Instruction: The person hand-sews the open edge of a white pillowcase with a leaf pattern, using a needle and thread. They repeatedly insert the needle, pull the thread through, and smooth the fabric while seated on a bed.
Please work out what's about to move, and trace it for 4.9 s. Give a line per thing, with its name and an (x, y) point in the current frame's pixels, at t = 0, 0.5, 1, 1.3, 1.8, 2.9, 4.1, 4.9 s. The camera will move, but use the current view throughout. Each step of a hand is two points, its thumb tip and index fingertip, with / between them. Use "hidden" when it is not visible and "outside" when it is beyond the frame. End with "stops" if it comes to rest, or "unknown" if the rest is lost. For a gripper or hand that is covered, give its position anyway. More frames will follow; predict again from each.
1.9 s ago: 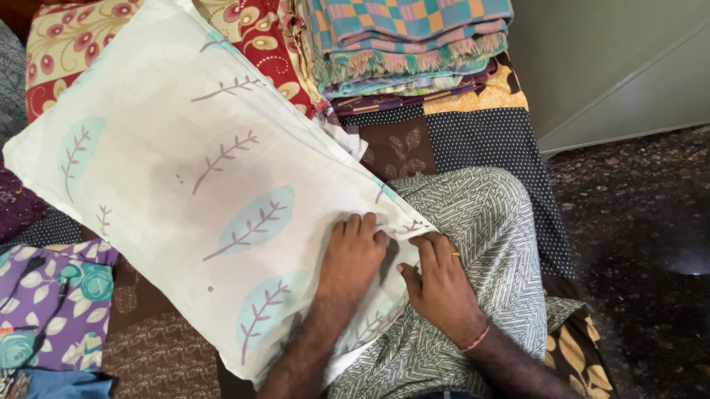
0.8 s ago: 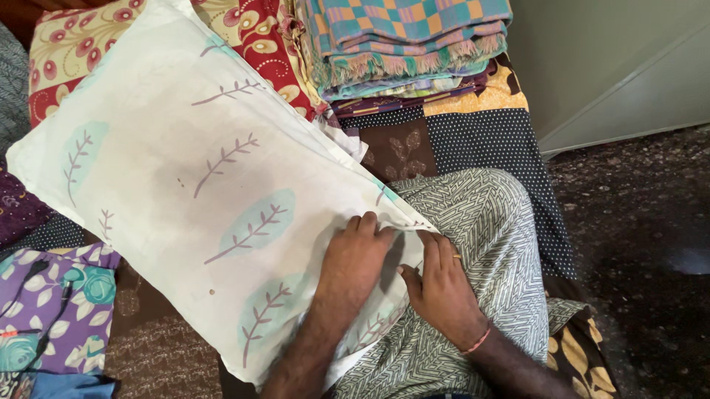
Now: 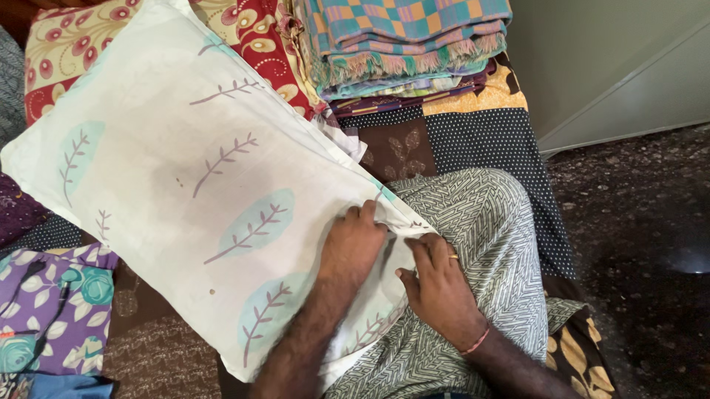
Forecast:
left hand: (370, 241)/(369, 234) (378, 238)/(386, 219) (414, 261)/(428, 228) (402, 263)/(405, 243) (393, 240)/(400, 223) (378, 234)/(378, 228) (388, 239)/(385, 227) (397, 268)/(382, 234)
right hand: (401, 272)/(412, 240) (404, 269)/(421, 236) (417, 277)/(423, 240) (412, 276)/(419, 241) (402, 275)/(410, 243) (400, 279)/(406, 247) (366, 279)/(367, 247) (410, 279)/(410, 251)

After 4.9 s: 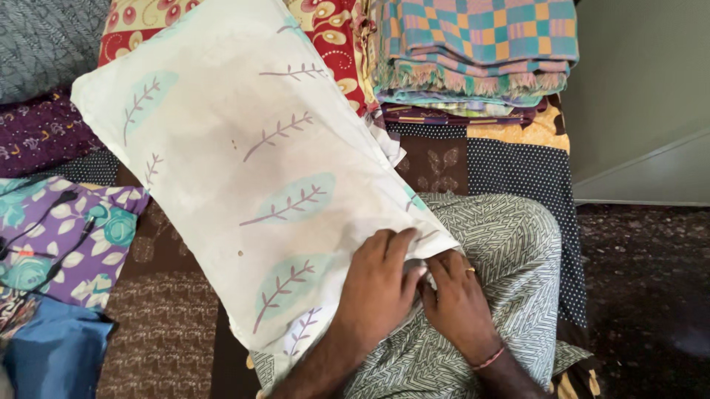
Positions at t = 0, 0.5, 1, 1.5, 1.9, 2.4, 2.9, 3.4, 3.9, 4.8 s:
left hand: (419, 269)/(412, 233) (392, 301)/(401, 272) (395, 240)/(397, 224) (399, 244)/(401, 232) (371, 284)/(375, 268) (359, 289)/(363, 276) (399, 251)/(402, 231) (408, 237)/(410, 228) (409, 240)/(410, 234) (411, 250)/(408, 242)
right hand: (424, 285)/(429, 258) (424, 279)/(442, 246) (419, 282)/(429, 254) (419, 283)/(429, 255) (423, 277)/(439, 252) (421, 277)/(445, 250) (420, 281)/(431, 256) (423, 276)/(441, 251) (421, 280)/(433, 255) (423, 277)/(438, 250)

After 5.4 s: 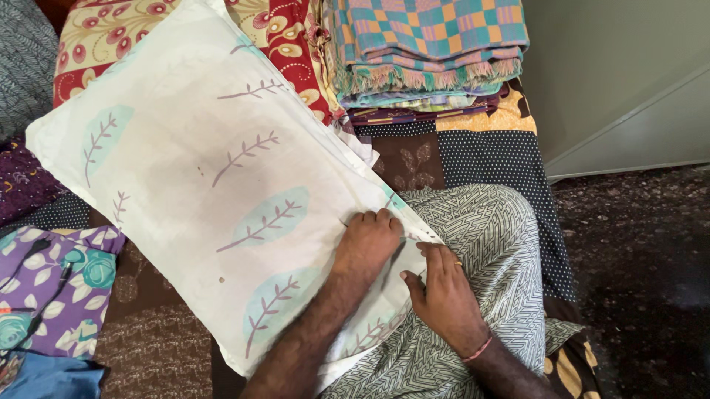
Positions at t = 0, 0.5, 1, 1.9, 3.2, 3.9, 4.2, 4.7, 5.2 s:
left hand: (382, 237)/(384, 225) (390, 262)/(389, 252) (382, 274)/(384, 257) (393, 296)/(373, 263) (401, 305)/(365, 266) (388, 265)/(388, 242) (377, 239)/(373, 223) (382, 245)/(380, 236) (380, 260)/(381, 235)

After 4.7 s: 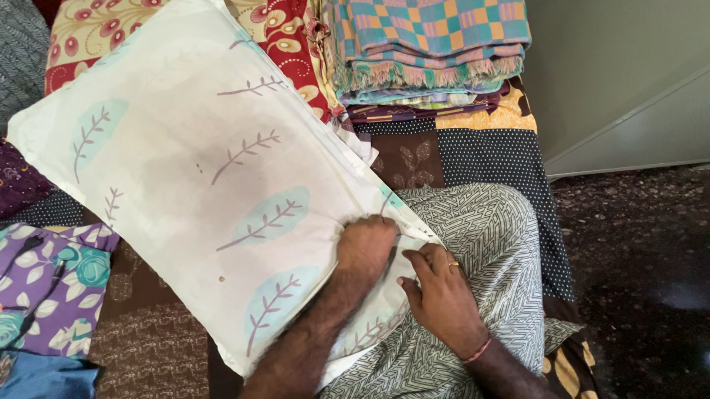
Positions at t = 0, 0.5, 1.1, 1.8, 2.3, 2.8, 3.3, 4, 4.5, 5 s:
left hand: (380, 245)/(378, 236) (378, 260)/(380, 235) (334, 294)/(321, 269) (380, 240)/(373, 212) (379, 240)/(379, 233) (379, 261)/(377, 229) (371, 234)/(371, 222) (380, 242)/(378, 238) (381, 280)/(374, 264) (390, 289)/(388, 274)
right hand: (404, 282)/(409, 253) (404, 277)/(423, 242) (404, 281)/(417, 250) (402, 282)/(418, 254) (405, 277)/(423, 245) (405, 278)/(421, 248) (401, 284)/(410, 255) (403, 279)/(425, 245) (404, 284)/(410, 252) (409, 283)/(421, 250)

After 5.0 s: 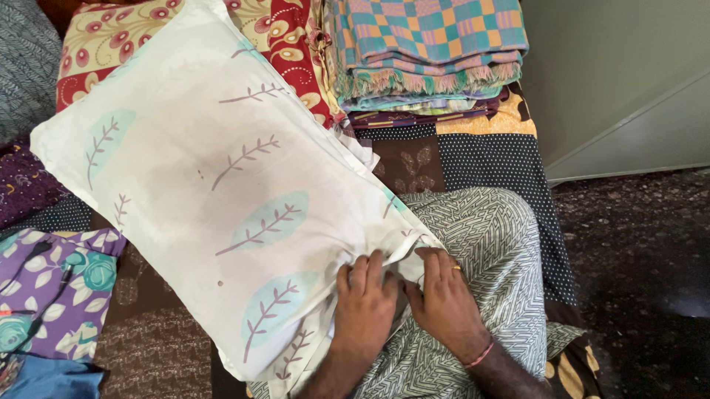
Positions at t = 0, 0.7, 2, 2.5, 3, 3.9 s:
left hand: (391, 289)/(388, 274) (387, 238)/(386, 226) (382, 273)/(385, 257) (386, 278)/(379, 256) (381, 257)/(380, 243) (384, 251)/(384, 239)

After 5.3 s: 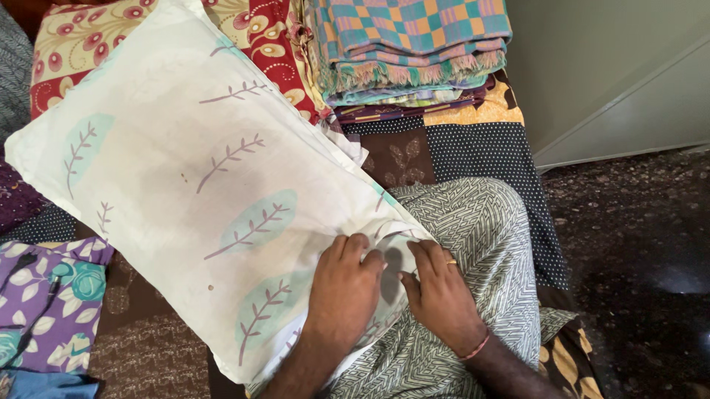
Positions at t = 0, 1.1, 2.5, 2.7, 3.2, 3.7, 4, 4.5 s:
left hand: (383, 269)/(377, 261) (403, 326)/(382, 315) (379, 247)/(379, 239) (380, 265)/(380, 252) (360, 272)/(355, 260) (372, 241)/(370, 235) (379, 264)/(377, 249) (360, 260)/(356, 248)

